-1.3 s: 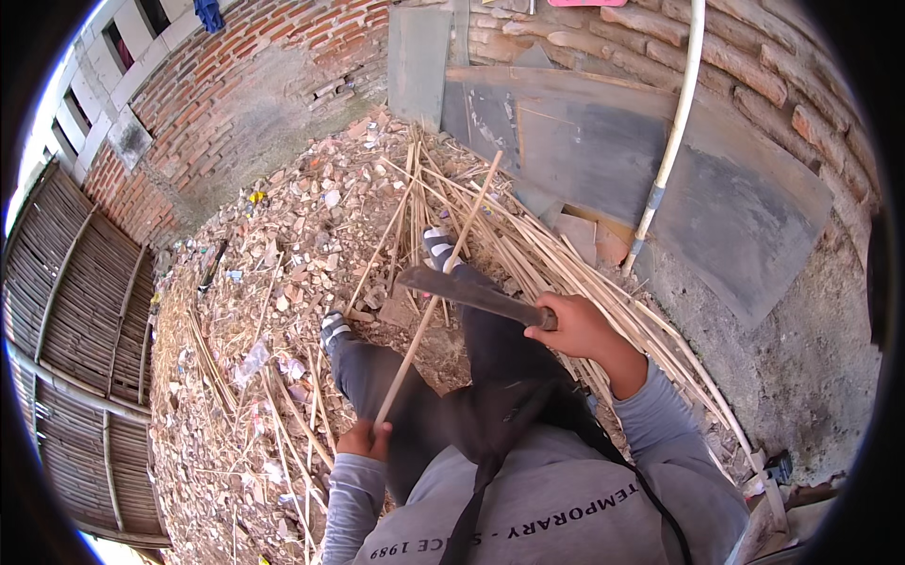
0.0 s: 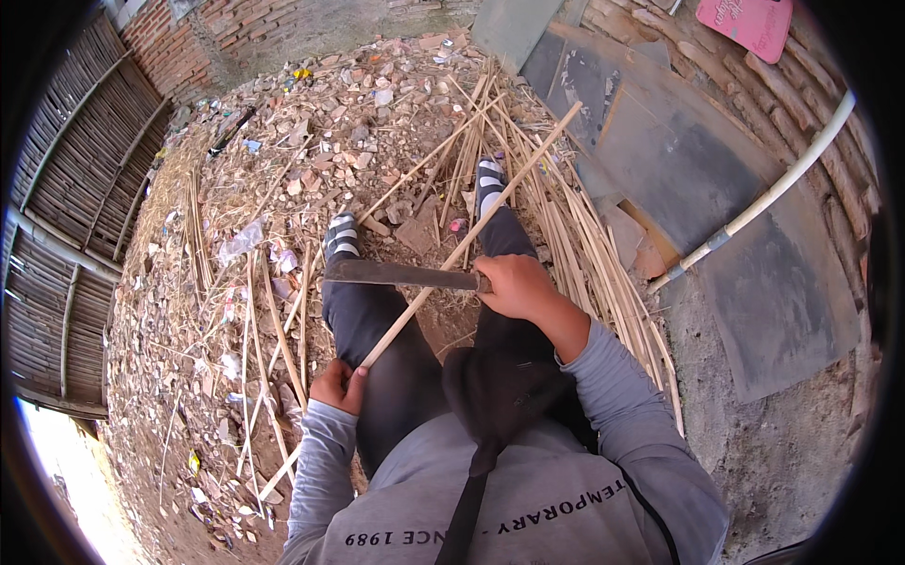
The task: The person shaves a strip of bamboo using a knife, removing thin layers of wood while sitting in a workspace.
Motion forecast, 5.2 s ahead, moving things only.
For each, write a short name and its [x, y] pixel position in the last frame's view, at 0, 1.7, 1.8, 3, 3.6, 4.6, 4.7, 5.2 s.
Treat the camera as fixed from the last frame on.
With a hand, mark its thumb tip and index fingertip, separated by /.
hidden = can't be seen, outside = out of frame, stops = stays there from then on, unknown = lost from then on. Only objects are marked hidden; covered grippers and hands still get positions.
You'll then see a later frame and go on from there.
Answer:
long machete-style knife: [410, 275] [407, 273] [405, 278] [431, 230] [416, 263] [459, 220] [459, 222] [469, 233]
long bamboo strip: [421, 298] [412, 292] [410, 294] [421, 279] [422, 280] [444, 310] [444, 315] [444, 325]
left hand: [364, 367]/[348, 379] [367, 363]/[349, 369] [366, 363]/[348, 369] [364, 362]/[346, 371] [364, 363]/[346, 374] [376, 392]/[357, 371] [385, 410]/[373, 374] [424, 515]/[439, 503]
right hand: [480, 289]/[486, 277] [472, 297]/[475, 283] [471, 300]/[473, 283] [485, 278]/[490, 268] [477, 295]/[482, 285] [476, 304]/[463, 287] [479, 304]/[466, 287] [481, 310]/[470, 293]

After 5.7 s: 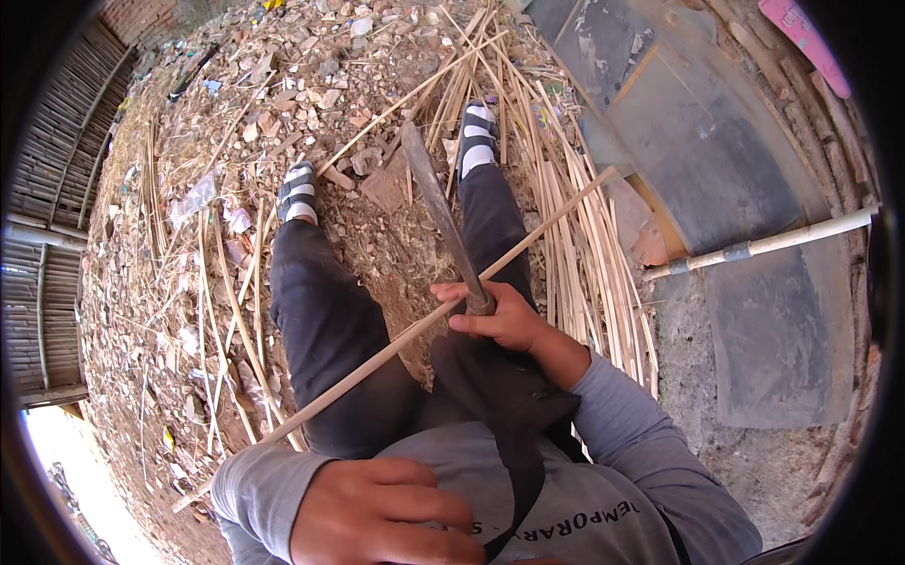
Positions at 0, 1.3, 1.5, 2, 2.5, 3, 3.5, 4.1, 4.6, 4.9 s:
long machete-style knife: [444, 219] [448, 248] [455, 248] [475, 264] [451, 244] [420, 238] [402, 266] [399, 278] [450, 222] [396, 307]
long bamboo strip: [417, 329] [442, 343] [446, 349] [427, 362] [418, 352] [420, 320] [407, 305] [410, 300] [421, 269] [424, 280]
left hand: outside outside/[241, 556] outside/[228, 554] outside/[267, 530] [330, 402]/[302, 386] [313, 408]/[295, 411] [306, 389]/[291, 399] stops
right hand: [455, 323]/[444, 299] [472, 362]/[460, 330] [479, 368]/[466, 335] [487, 371]/[474, 333] [474, 355]/[462, 316] [475, 325]/[479, 289] [477, 314]/[489, 301] [487, 308]/[498, 294] [504, 296]/[516, 282] [480, 333]/[490, 315]

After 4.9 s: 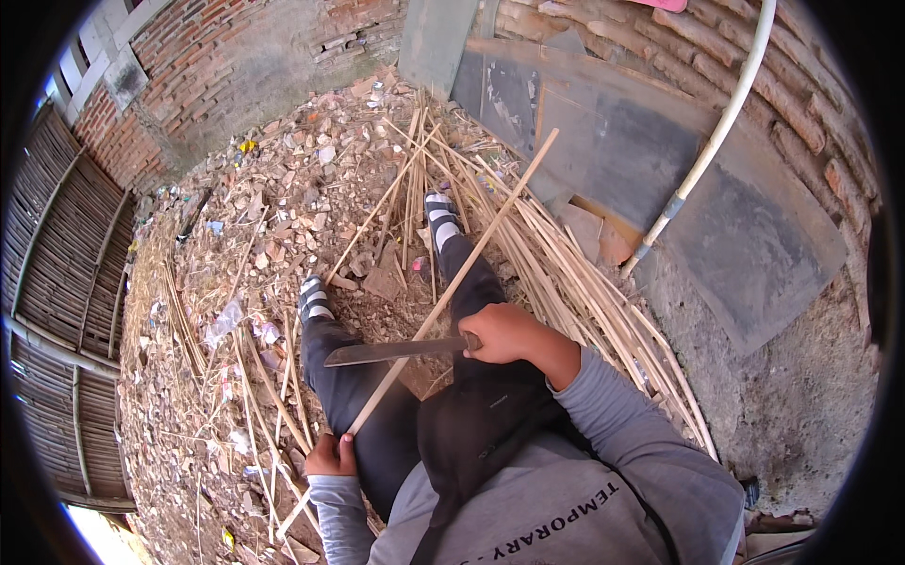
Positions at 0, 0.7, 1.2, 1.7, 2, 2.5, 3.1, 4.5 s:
long machete-style knife: [403, 349] [423, 285] [434, 276] [439, 267] [423, 310] [433, 280] [465, 242] [470, 240]
right hand: [471, 350]/[476, 336] [479, 325]/[486, 310] [484, 318]/[492, 305] [487, 313]/[494, 299] [479, 336]/[486, 322] [486, 320]/[491, 302] [503, 297]/[512, 277] [504, 294]/[514, 278]

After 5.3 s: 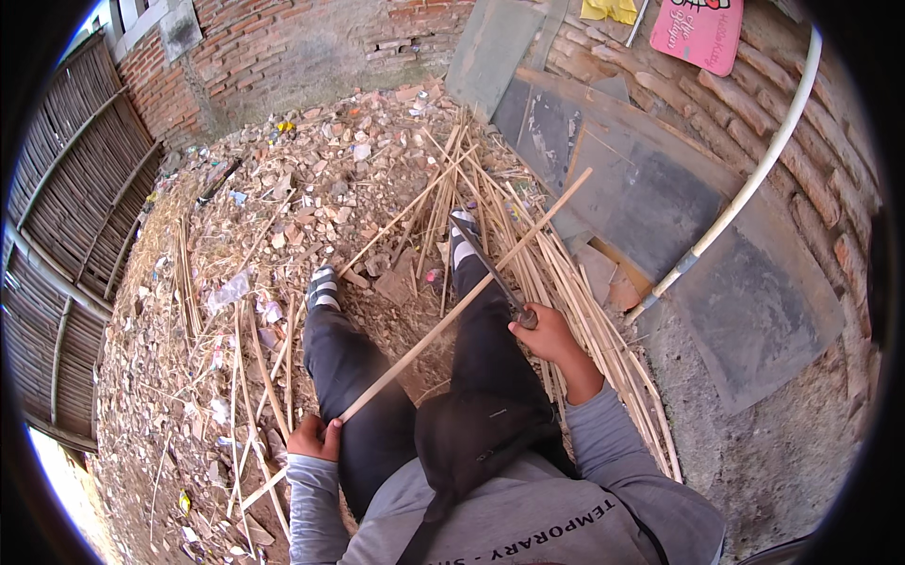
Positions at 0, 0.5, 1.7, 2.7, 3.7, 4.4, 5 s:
long machete-style knife: [489, 268] [458, 302] [486, 268] [484, 278] [494, 264] stops
right hand: [513, 325]/[524, 312] [499, 344]/[509, 334] [510, 329]/[520, 316] [518, 330]/[529, 313] [514, 325]/[527, 311] [515, 328]/[528, 313] [522, 331]/[533, 315]

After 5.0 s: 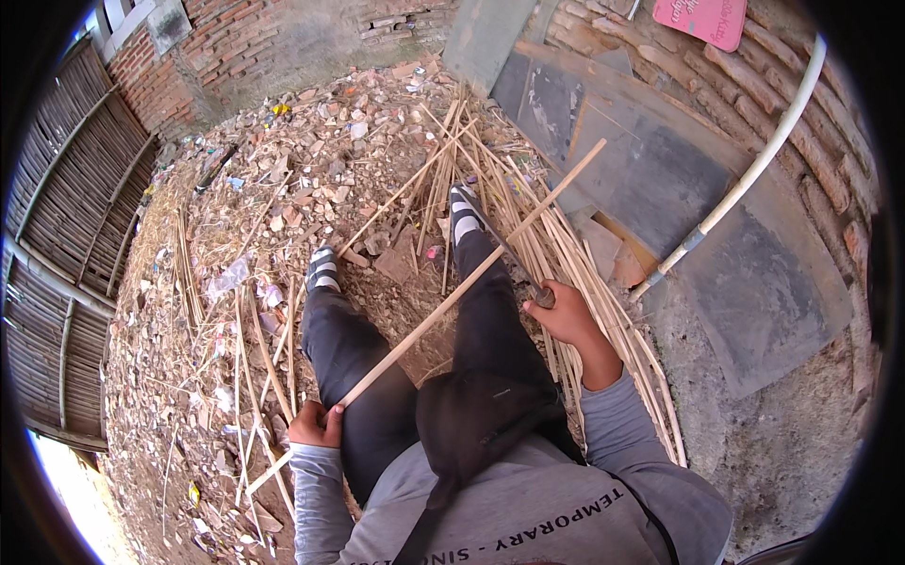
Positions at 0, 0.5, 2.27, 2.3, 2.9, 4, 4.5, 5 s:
long machete-style knife: [502, 244] [483, 248] [464, 273] [472, 261] [491, 254] [487, 261] [482, 277] [494, 267]
long bamboo strip: [436, 315] [425, 316] [426, 327] [426, 327] [433, 331] stops
left hand: [341, 406]/[324, 418] [337, 407]/[320, 420] [324, 426]/[309, 441] [324, 425]/[309, 440] [328, 427]/[310, 438] stops
right hand: [526, 309]/[537, 293] [519, 301]/[529, 289] [511, 317]/[521, 306] [514, 311]/[524, 300] [526, 308]/[534, 293] [527, 313]/[536, 298] [524, 327]/[532, 312] [525, 323]/[534, 305]

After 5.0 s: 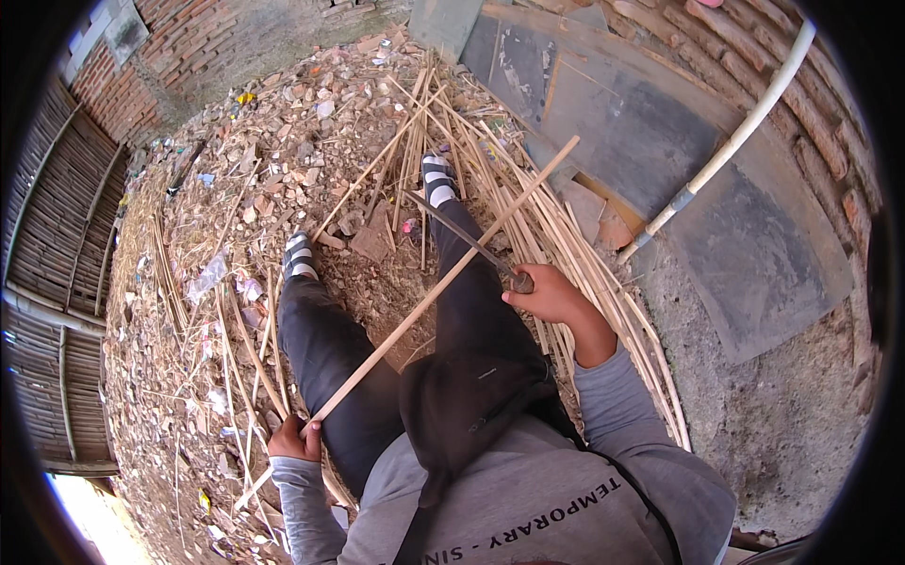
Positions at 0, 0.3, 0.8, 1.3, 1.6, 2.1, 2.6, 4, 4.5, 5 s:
long machete-style knife: [468, 239] [464, 234] [438, 264] [443, 250] [438, 263] [428, 282] [416, 291] [417, 285] [427, 268] [426, 278]
right hand: [506, 296]/[514, 275] [508, 292]/[516, 272] [492, 312]/[499, 294] [490, 307]/[499, 293] [490, 311]/[499, 297] [487, 322]/[494, 305] [479, 326]/[485, 309] [475, 325]/[481, 310] [480, 315]/[489, 301] [478, 325]/[486, 310]

